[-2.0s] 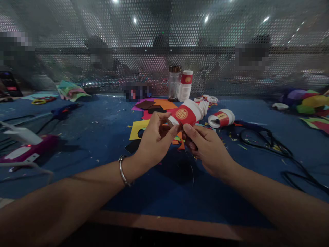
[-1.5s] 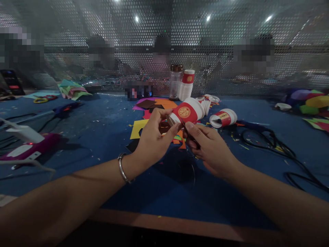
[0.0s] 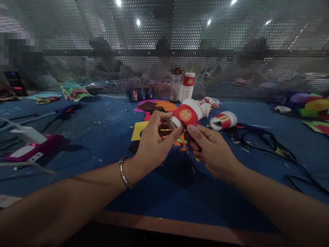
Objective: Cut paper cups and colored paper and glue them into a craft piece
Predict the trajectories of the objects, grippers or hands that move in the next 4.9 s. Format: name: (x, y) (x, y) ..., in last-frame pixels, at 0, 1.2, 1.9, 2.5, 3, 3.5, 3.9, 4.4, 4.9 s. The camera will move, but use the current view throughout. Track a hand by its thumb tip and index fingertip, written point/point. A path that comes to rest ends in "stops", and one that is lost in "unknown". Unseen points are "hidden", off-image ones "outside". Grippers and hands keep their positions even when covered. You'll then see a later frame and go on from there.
red and white paper cup: (187, 115) (188, 114) (189, 116) (190, 116) (186, 113) (190, 114) (188, 113) (188, 114) (177, 107)
left hand: (184, 129)/(173, 119) (183, 124)/(179, 114) (183, 126)/(179, 114) (187, 132)/(181, 113) (181, 126)/(173, 109) (182, 123)/(180, 116) (181, 123)/(174, 110) (185, 128)/(176, 113) (178, 121)/(167, 108)

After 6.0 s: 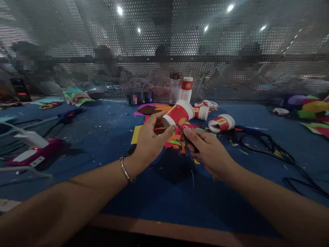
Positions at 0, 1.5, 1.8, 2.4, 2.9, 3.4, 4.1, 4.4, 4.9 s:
red and white paper cup: (178, 115) (186, 119) stops
left hand: (178, 126)/(168, 114) (184, 134)/(175, 120) (179, 126)/(174, 120) (181, 130)/(183, 125) (181, 128)/(179, 121) (183, 131)/(182, 128) (182, 131)/(178, 121) (183, 132)/(179, 122) (178, 127)/(176, 121)
right hand: (182, 126)/(182, 142) (184, 125)/(188, 142) (183, 125)/(188, 141) (183, 127)/(187, 142) (183, 127)/(186, 142) (183, 127)/(187, 143) (183, 127)/(190, 143) stops

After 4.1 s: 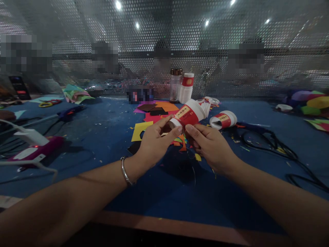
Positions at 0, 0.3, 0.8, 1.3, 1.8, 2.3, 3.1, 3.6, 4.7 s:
red and white paper cup: (188, 115) (188, 115) (189, 115) (188, 115) (188, 116) (188, 115) (194, 122) stops
left hand: (183, 128)/(179, 117) (184, 129)/(180, 119) (180, 124)/(177, 117) (180, 125)/(176, 118) (180, 126)/(176, 119) (182, 126)/(176, 120) (182, 130)/(176, 116) (183, 130)/(172, 119) (185, 132)/(173, 122)

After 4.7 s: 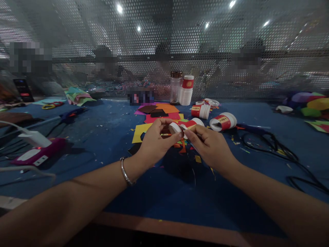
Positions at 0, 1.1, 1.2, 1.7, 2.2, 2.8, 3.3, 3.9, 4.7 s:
white paper cup bottom: (176, 129) (179, 131) (179, 132) (180, 136) stops
slim craft knife: hidden (196, 142) (195, 142) (190, 134) (189, 134) (188, 132) (188, 131) stops
left hand: (184, 134)/(173, 124) (179, 134)/(179, 127) (176, 129)/(181, 128) (175, 127)/(186, 130) (176, 130)/(185, 133) (176, 131)/(184, 131) (174, 131)/(183, 131) (175, 131)/(180, 128) (174, 131)/(180, 129)
right hand: (184, 131)/(186, 140) (189, 125)/(194, 137) (187, 126)/(191, 137) (185, 131)/(189, 139) (186, 132)/(189, 139) (187, 132)/(189, 140) stops

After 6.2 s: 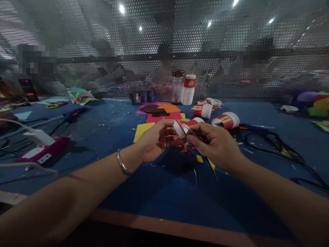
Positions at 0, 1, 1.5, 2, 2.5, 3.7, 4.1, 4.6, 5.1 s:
red and white paper cup: (194, 124) (194, 124) (191, 129) (194, 132) (190, 134) (232, 103) (222, 106) (215, 105) (209, 104)
white paper cup bottom: (179, 129) (183, 131) (170, 123) (169, 124) (173, 129) stops
slim craft knife: (192, 132) (200, 125) (204, 123) (209, 123) (182, 155) stops
left hand: (174, 123)/(182, 126) (189, 136)/(182, 126) (172, 123)/(170, 115) (171, 122)/(168, 116) (176, 127)/(175, 122) stops
right hand: (186, 137)/(186, 137) (190, 129)/(194, 134) (198, 125)/(200, 128) (200, 124)/(202, 125) (195, 128)/(195, 126) (242, 100)/(241, 106) (225, 100)/(225, 101) unknown

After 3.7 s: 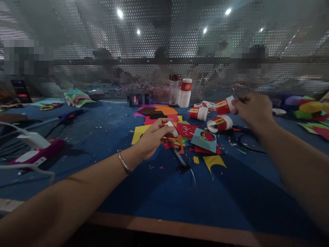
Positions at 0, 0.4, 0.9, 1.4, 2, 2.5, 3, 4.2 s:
red and white paper cup: (226, 106) (217, 108) (211, 107) (205, 106) (199, 106) stops
nested stack of cut paper cups: (198, 113) (198, 113) (198, 113) (194, 109) (191, 109) (190, 108) (194, 107) (191, 106)
right hand: (235, 104)/(234, 109) (220, 103)/(220, 104) unknown

